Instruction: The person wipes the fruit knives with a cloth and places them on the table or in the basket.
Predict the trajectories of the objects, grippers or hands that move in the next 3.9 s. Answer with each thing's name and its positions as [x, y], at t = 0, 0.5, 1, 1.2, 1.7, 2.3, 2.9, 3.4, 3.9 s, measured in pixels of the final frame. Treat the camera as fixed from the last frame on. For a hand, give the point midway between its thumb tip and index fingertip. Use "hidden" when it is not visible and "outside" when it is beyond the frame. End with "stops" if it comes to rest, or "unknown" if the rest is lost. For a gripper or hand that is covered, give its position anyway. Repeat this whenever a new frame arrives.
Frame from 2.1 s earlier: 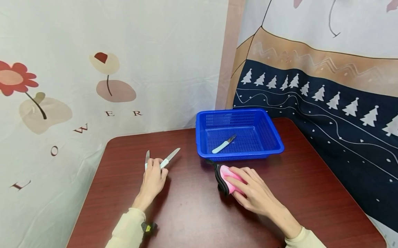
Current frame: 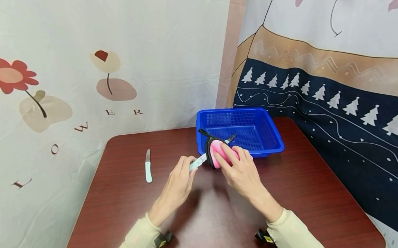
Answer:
pink cloth with black trim: [218, 153] [234, 147] [214, 157] [210, 159] [207, 161] [211, 158] [228, 149] [228, 151] [205, 162]
fruit knife with pale blue handle: [198, 162] [198, 160] [197, 163] [194, 165] [193, 165] [195, 164] [199, 161] [198, 161] [191, 167]
right hand: [213, 158] [230, 152] [211, 162] [207, 164] [205, 164] [209, 162] [225, 154] [223, 157] [203, 166]

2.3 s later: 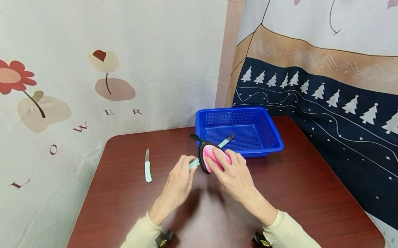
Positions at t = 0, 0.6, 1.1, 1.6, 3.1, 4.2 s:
pink cloth with black trim: [210, 158] [228, 148] [227, 151] [204, 162] [230, 149] [208, 160]
right hand: [208, 161] [224, 154] [222, 157] [202, 166] [225, 156] [204, 164]

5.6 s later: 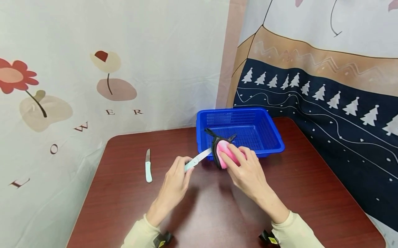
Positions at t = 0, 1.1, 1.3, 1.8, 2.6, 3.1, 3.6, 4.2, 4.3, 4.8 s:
pink cloth with black trim: [224, 153] [215, 157] [219, 154] [231, 149] [222, 158] [209, 168] [218, 159] [234, 149] [235, 148] [213, 165]
fruit knife with pale blue handle: [195, 161] [197, 164] [198, 163] [194, 161] [199, 162] [197, 172] [202, 168] stops
left hand: [186, 164] [190, 166] [189, 166] [186, 165] [192, 168] [193, 172] stops
right hand: [219, 159] [211, 161] [215, 159] [227, 156] [217, 164] [207, 172] [214, 164] [230, 155] [230, 154] [211, 170]

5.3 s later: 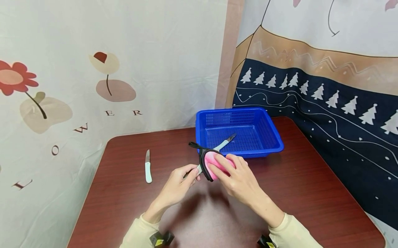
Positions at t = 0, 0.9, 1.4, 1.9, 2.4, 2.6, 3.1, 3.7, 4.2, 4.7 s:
pink cloth with black trim: [211, 165] [234, 148] [218, 160] [209, 166] [220, 157] [223, 155] [238, 147] [212, 166] [210, 166] [216, 159]
right hand: [209, 169] [230, 153] [214, 166] [207, 170] [215, 162] [218, 160] [233, 153] [209, 171] [207, 170] [213, 164]

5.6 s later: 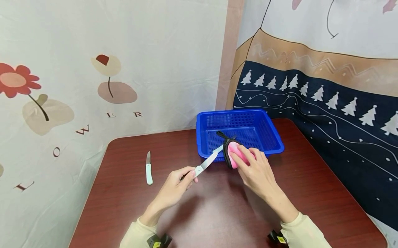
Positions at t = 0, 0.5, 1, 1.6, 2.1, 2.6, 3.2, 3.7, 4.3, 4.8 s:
pink cloth with black trim: [234, 154] [239, 163] [237, 177] [238, 180] [237, 182] [236, 183] [236, 183] [232, 184] [223, 181] [214, 178]
fruit knife with pale blue handle: [201, 168] [201, 159] [211, 146] [227, 131] [233, 127] [240, 133] [223, 142] stops
left hand: [192, 177] [194, 166] [201, 153] [216, 136] [225, 130] [232, 129] [224, 130] [196, 139] [156, 156] [145, 166]
right hand: [231, 159] [235, 168] [233, 183] [234, 185] [234, 187] [234, 188] [233, 188] [229, 188] [220, 186] [212, 184]

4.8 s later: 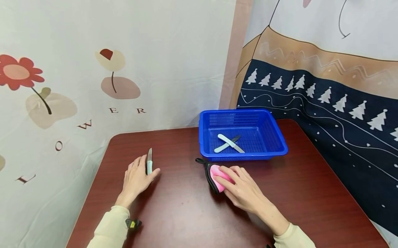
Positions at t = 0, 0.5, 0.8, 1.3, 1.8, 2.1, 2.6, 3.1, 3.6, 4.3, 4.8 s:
pink cloth with black trim: [216, 178] [210, 177] [208, 176] [207, 168] [208, 158] [204, 159] [205, 158] [217, 153] [232, 148] [205, 161] [209, 159]
fruit knife with pale blue handle: [150, 163] [150, 163] [152, 164] [153, 161] [176, 154] [186, 158] [190, 160] [197, 157] [195, 155] [191, 162] [193, 162]
left hand: [146, 163] [143, 167] [142, 170] [143, 165] [164, 159] [178, 158] [186, 158] [185, 160] [182, 160] [187, 160] [188, 161]
right hand: [214, 183] [207, 183] [205, 182] [204, 174] [203, 164] [199, 164] [201, 163] [212, 158] [226, 155] [202, 166] [205, 164]

